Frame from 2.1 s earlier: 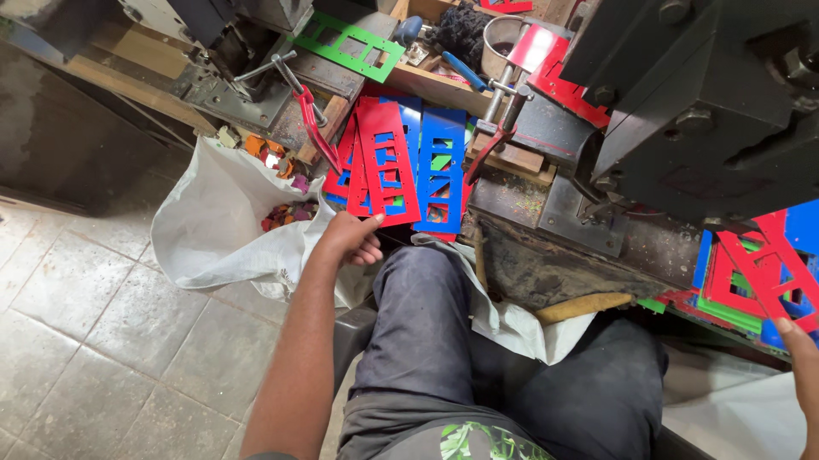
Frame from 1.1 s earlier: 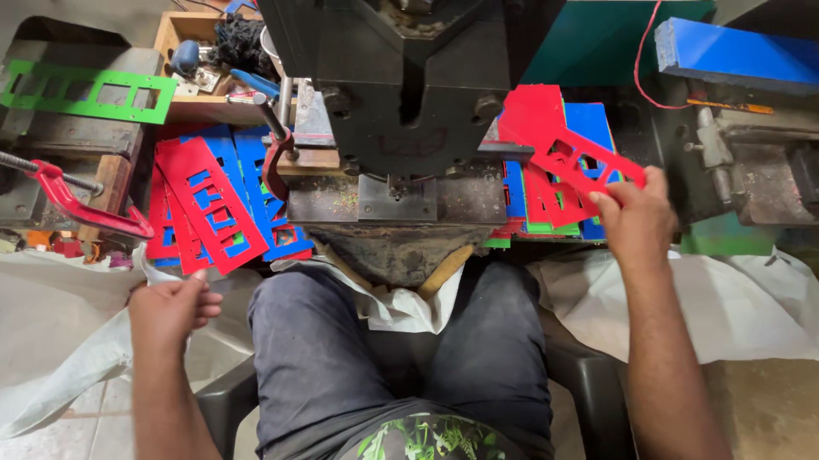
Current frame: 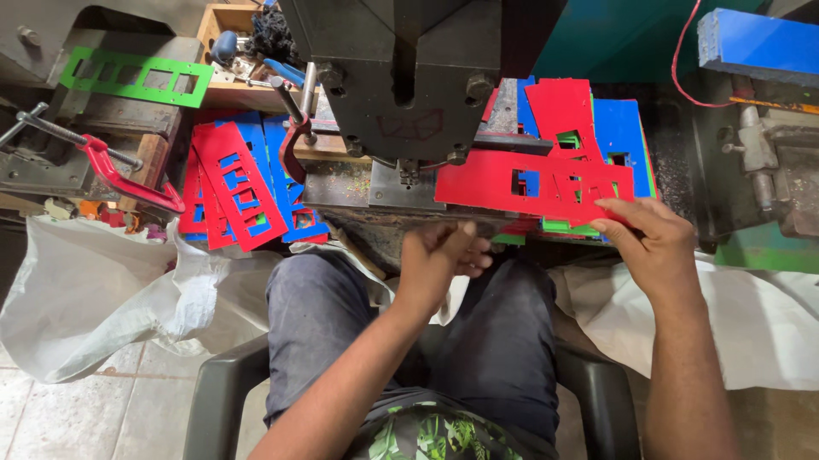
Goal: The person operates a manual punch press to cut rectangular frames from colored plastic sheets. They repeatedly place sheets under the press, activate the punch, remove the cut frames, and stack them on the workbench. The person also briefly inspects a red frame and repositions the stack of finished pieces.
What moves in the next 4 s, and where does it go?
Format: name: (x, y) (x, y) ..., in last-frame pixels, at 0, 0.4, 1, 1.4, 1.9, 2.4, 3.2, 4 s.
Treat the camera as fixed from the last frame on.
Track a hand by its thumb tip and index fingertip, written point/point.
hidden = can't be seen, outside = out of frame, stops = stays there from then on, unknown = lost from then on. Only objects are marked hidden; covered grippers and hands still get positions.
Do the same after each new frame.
left hand: (469, 224)/(472, 222) (477, 246)/(473, 193) (474, 253)/(467, 195) stops
right hand: (597, 222)/(606, 199) (589, 217)/(598, 194) (581, 217)/(598, 193) stops

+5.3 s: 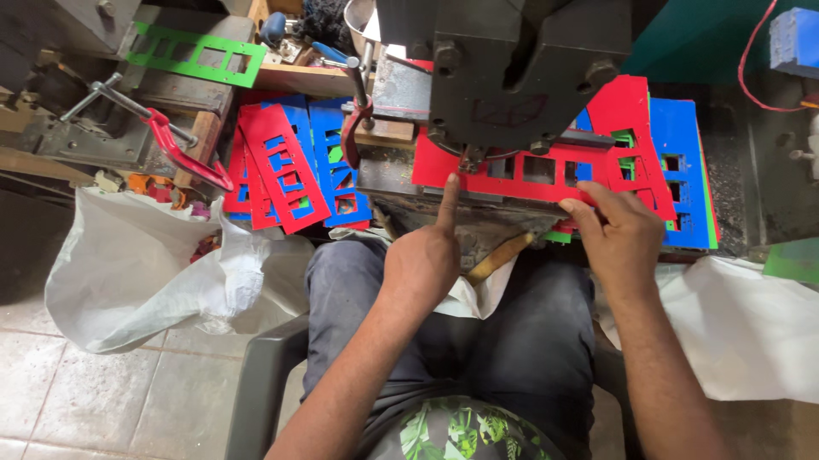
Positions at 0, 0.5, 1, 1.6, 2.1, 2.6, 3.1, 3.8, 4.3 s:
left hand: (451, 245)/(442, 174) (429, 237)/(424, 170) (423, 233)/(425, 169) (425, 234)/(426, 169) (430, 234)/(431, 169) (428, 233)/(430, 169) (429, 223)/(421, 174) (413, 168)/(414, 186) (419, 162)/(421, 185)

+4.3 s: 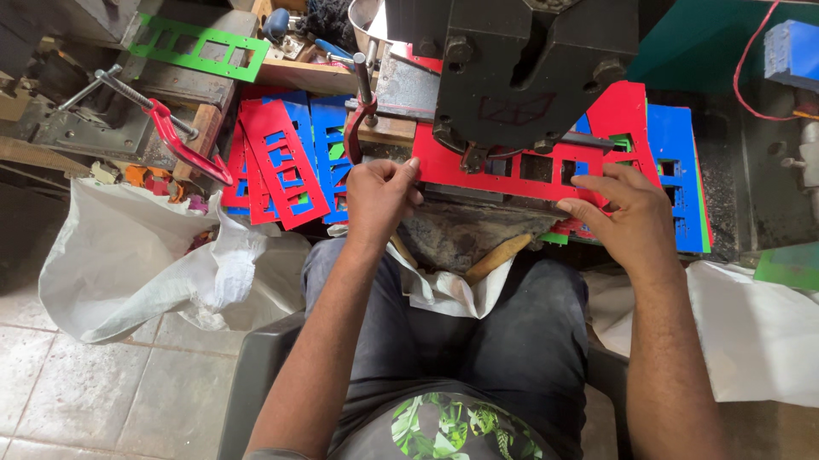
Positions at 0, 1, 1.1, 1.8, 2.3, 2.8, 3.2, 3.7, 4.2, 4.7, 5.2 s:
red plastic sheet with window cutouts: (509, 165) (508, 164) (508, 164) (501, 273) (288, 185) (257, 159) (253, 160) (245, 171) (235, 175) (218, 156) (233, 152)
stack of red, blue and green plastic frames: (297, 161) (297, 161) (297, 161) (297, 161) (297, 161) (283, 149) (282, 151) (263, 154) (254, 158) (256, 154) (265, 152)
left hand: (415, 158)/(417, 182) (416, 157)/(417, 184) (415, 157)/(417, 183) (398, 241)/(395, 260) (239, 185)/(233, 193) (263, 165)/(201, 150) (259, 159)/(224, 161) (238, 167)/(208, 156) (203, 237)/(216, 245) (212, 195)/(202, 193) (232, 191)/(207, 174)
right hand: (561, 206)/(580, 177) (561, 206)/(578, 179) (561, 206)/(578, 179) (553, 330)/(562, 314) (311, 210)/(318, 183) (319, 155)/(348, 133) (306, 144)/(321, 145) (271, 136)/(293, 125) (251, 249)/(271, 170) (269, 208)/(268, 160) (294, 133)/(304, 137)

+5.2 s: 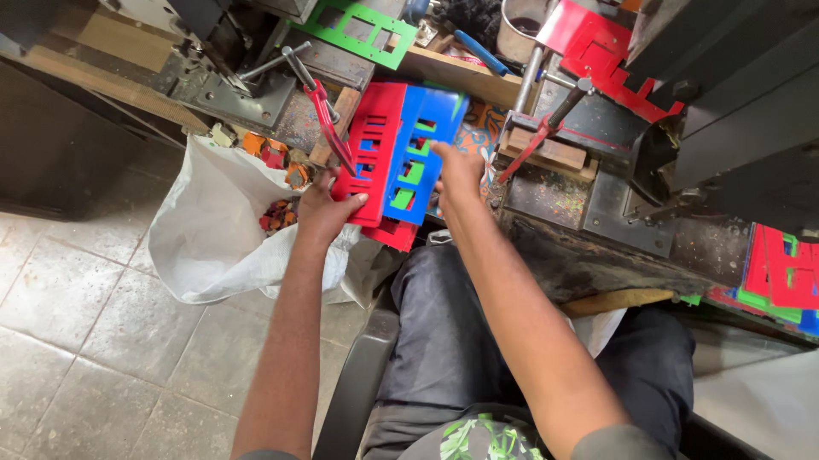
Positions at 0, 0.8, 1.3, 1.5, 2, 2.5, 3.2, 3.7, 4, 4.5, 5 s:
stack of red, blue and green plastic frames: (401, 160) (417, 165) (418, 227) (413, 228) (412, 190) (402, 172) (409, 180) (402, 169) (392, 167) (405, 175) (432, 165)
left hand: (363, 195)/(338, 171) (339, 196)/(332, 183) (334, 195)/(328, 187) (342, 201)/(338, 193) (361, 207)/(354, 192) (345, 184)/(353, 189) (382, 207)/(384, 197) (373, 186)/(357, 187) (371, 163)/(357, 165) (395, 199)/(380, 186) (426, 181)/(426, 168)
right hand: (434, 144)/(441, 148) (452, 161)/(464, 147) (463, 239)/(457, 230) (457, 237)/(453, 224) (441, 179)/(445, 164) (408, 154)/(412, 146) (431, 209)/(447, 192) (421, 213)/(420, 210) (417, 205)/(408, 219) (404, 201)/(405, 194) (421, 221)/(430, 202)

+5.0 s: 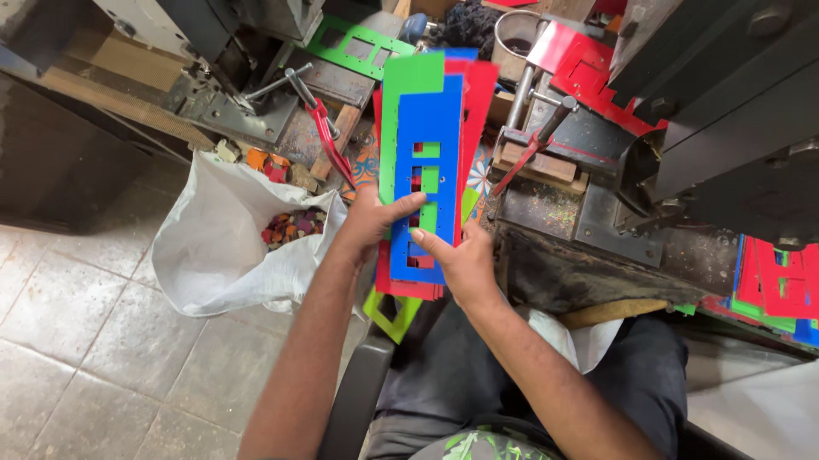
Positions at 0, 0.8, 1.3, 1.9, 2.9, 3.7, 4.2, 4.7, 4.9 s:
red plastic sheet with window cutouts: (783, 272) (783, 272) (783, 272) (783, 272) (783, 272) (783, 272) (783, 272) (805, 243) outside
stack of red, blue and green plastic frames: (426, 179) (401, 112) (413, 111) (422, 127) (414, 167) (386, 144) (401, 156) (426, 173) (426, 173)
left hand: (421, 195)/(421, 183) (417, 163)/(402, 129) (416, 163)/(413, 132) (416, 150)/(396, 72) (410, 124)/(389, 154) (405, 167)/(369, 122) (441, 207)/(409, 157) (629, 364)/(603, 353) (775, 376)/(753, 374)
right hand: (416, 233)/(425, 214) (419, 167)/(428, 130) (427, 153)/(444, 113) (420, 148)/(455, 87) (423, 133)/(425, 133) (408, 129)/(428, 143) (646, 402)/(629, 376) (808, 327)/outside outside

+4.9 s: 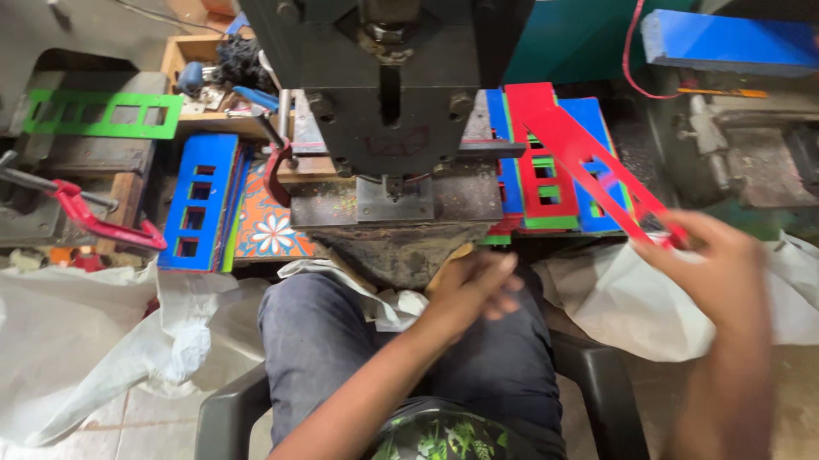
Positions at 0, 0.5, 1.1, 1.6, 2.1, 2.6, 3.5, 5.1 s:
red plastic sheet with window cutouts: (594, 166) (543, 218) (514, 181) (504, 183) (499, 183) (496, 184) (439, 182) (441, 186)
left hand: (503, 260)/(509, 265) (466, 215)/(480, 224) (455, 247)/(437, 209) (446, 260)/(432, 206) (435, 260)/(422, 208) (431, 265)/(415, 209) (361, 270)/(347, 211) outside
right hand: (636, 248)/(657, 219) (622, 270)/(626, 237) (574, 214)/(585, 184) (563, 212)/(574, 183) (557, 210)/(570, 180) (555, 213)/(569, 183) (486, 212)/(506, 182) (488, 219)/(508, 190)

